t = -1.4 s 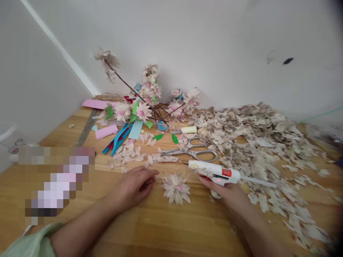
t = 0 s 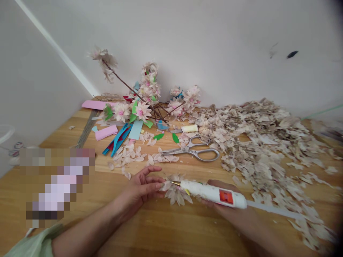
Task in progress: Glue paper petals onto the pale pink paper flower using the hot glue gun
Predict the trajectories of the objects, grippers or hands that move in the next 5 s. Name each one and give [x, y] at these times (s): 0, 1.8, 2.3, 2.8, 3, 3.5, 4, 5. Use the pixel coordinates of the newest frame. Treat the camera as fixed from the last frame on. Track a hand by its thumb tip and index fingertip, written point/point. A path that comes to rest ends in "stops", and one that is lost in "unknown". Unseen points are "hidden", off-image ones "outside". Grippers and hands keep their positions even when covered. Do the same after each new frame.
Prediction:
white hot glue gun: [214, 195] [214, 196] [215, 197] [215, 175] [214, 169] stops
pale pink paper flower: [177, 191] [177, 191] [177, 191] [177, 191] [177, 191] [177, 191] [174, 190] [178, 183]
small pale paper petal: [166, 186] [167, 187] [167, 186] [164, 182] [158, 174] [154, 170] [157, 177] [158, 181]
left hand: [164, 185]/[160, 169] [165, 186]/[158, 172] [164, 186]/[158, 172] [160, 184]/[155, 168] [154, 176]/[149, 162] [151, 172]/[145, 159] [152, 177]/[145, 165] [149, 184]/[152, 183]
right hand: [200, 198]/[211, 203] [201, 197]/[213, 206] [204, 196]/[218, 207] unknown

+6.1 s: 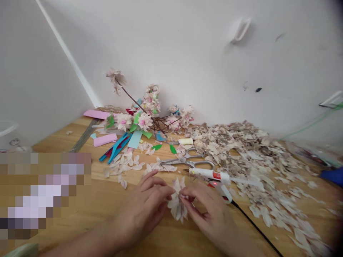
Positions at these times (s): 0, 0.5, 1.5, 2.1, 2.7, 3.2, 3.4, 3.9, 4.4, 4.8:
left hand: [161, 199]/[177, 196] [162, 200]/[175, 196] [161, 211]/[178, 192] [159, 211]/[175, 185] [159, 210]/[177, 188] [165, 190]/[153, 168] [167, 195]/[155, 169] [168, 197]/[156, 171] stops
right hand: [185, 196]/[181, 199] [187, 195]/[182, 200] [187, 194]/[184, 196] [189, 192]/[187, 194] [190, 191]/[188, 194] [188, 198]/[184, 200] [187, 201]/[182, 205] stops

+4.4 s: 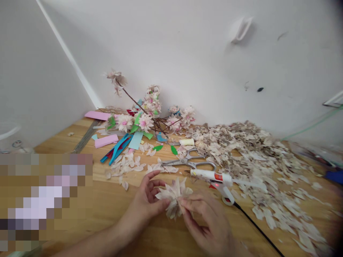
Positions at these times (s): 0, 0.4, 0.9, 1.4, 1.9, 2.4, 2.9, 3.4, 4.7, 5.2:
pale pink paper flower: [175, 197] [174, 198] [175, 197] [175, 197] [175, 201] [181, 211] stops
left hand: [171, 198]/[158, 172] [172, 198]/[159, 173] [169, 193]/[160, 172] [170, 195]/[160, 173] [139, 154]/[132, 149] [149, 165]/[172, 177] [145, 163]/[174, 179] [146, 166]/[175, 181] [151, 212]/[178, 217] [124, 160]/[123, 158]
right hand: [187, 204]/[181, 209] [187, 205]/[181, 209] [187, 204]/[181, 209] [188, 204]/[181, 210] [183, 196]/[180, 201] [189, 194]/[183, 188] [198, 194]/[182, 190] [197, 193]/[184, 193] [227, 198]/[214, 189] [246, 206]/[253, 221]

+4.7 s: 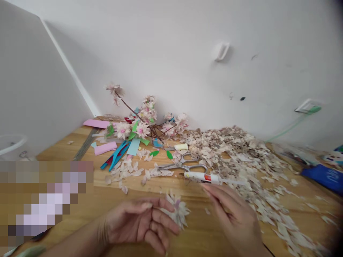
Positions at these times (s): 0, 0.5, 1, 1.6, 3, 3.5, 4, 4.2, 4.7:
white hot glue gun: [204, 178] [204, 178] [205, 178] [205, 176] [210, 187] [211, 187] [210, 189] [210, 188] [207, 179]
small pale paper petal: hidden hidden hidden [126, 188] [168, 181] stops
left hand: [150, 207]/[173, 212] [126, 166]/[124, 164] [118, 157]/[114, 160] [132, 191]/[131, 185] [168, 178]/[157, 169] [171, 178]/[158, 171] [169, 179]/[158, 172] [168, 179]/[158, 171] [167, 178]/[157, 170]
right hand: [213, 194]/[202, 188] [232, 202]/[239, 215] [200, 191]/[197, 182] [199, 184]/[198, 182] [196, 199]/[205, 205] [197, 197]/[202, 205] [196, 199]/[206, 207] [196, 199]/[207, 207] [200, 187]/[200, 186]

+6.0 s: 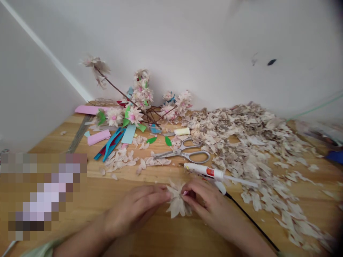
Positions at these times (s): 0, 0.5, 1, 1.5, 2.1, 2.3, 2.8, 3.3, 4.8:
pale pink paper flower: [178, 198] [178, 204] [178, 204] [178, 194] [172, 195] [171, 196] stops
left hand: [156, 212]/[161, 195] [163, 211]/[175, 199] [165, 209]/[180, 196] [154, 207]/[163, 179] [169, 194]/[161, 173] [170, 195]/[162, 174] [169, 196]/[162, 175] [168, 195]/[163, 175] [168, 197]/[163, 176]
right hand: [184, 195]/[182, 197] [184, 197]/[181, 200] [184, 197]/[183, 200] [186, 191]/[184, 196] [179, 197]/[176, 203] [178, 200]/[174, 205] [177, 202]/[173, 209] [176, 203]/[172, 209] [178, 201]/[172, 206]

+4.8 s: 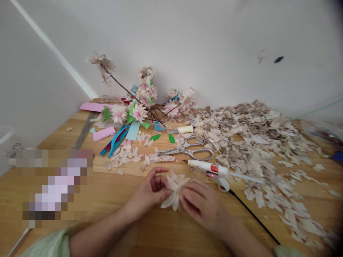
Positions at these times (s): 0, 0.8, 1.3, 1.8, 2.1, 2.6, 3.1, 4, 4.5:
white hot glue gun: [210, 168] [210, 168] [210, 168] [209, 168] [209, 168] [216, 165] [215, 181] [211, 184] [210, 184]
pale pink paper flower: [175, 191] [171, 182] [177, 182] stops
small pale paper petal: hidden hidden hidden hidden [135, 157] [137, 153] [164, 169] [167, 175] [167, 176]
right hand: [183, 195]/[177, 199] [180, 187]/[174, 179] [198, 202]/[192, 198] [219, 189]/[219, 179] [205, 177]/[205, 169] [206, 169]/[205, 166] [200, 189]/[194, 181] [197, 189]/[199, 191] [198, 190]/[199, 185]

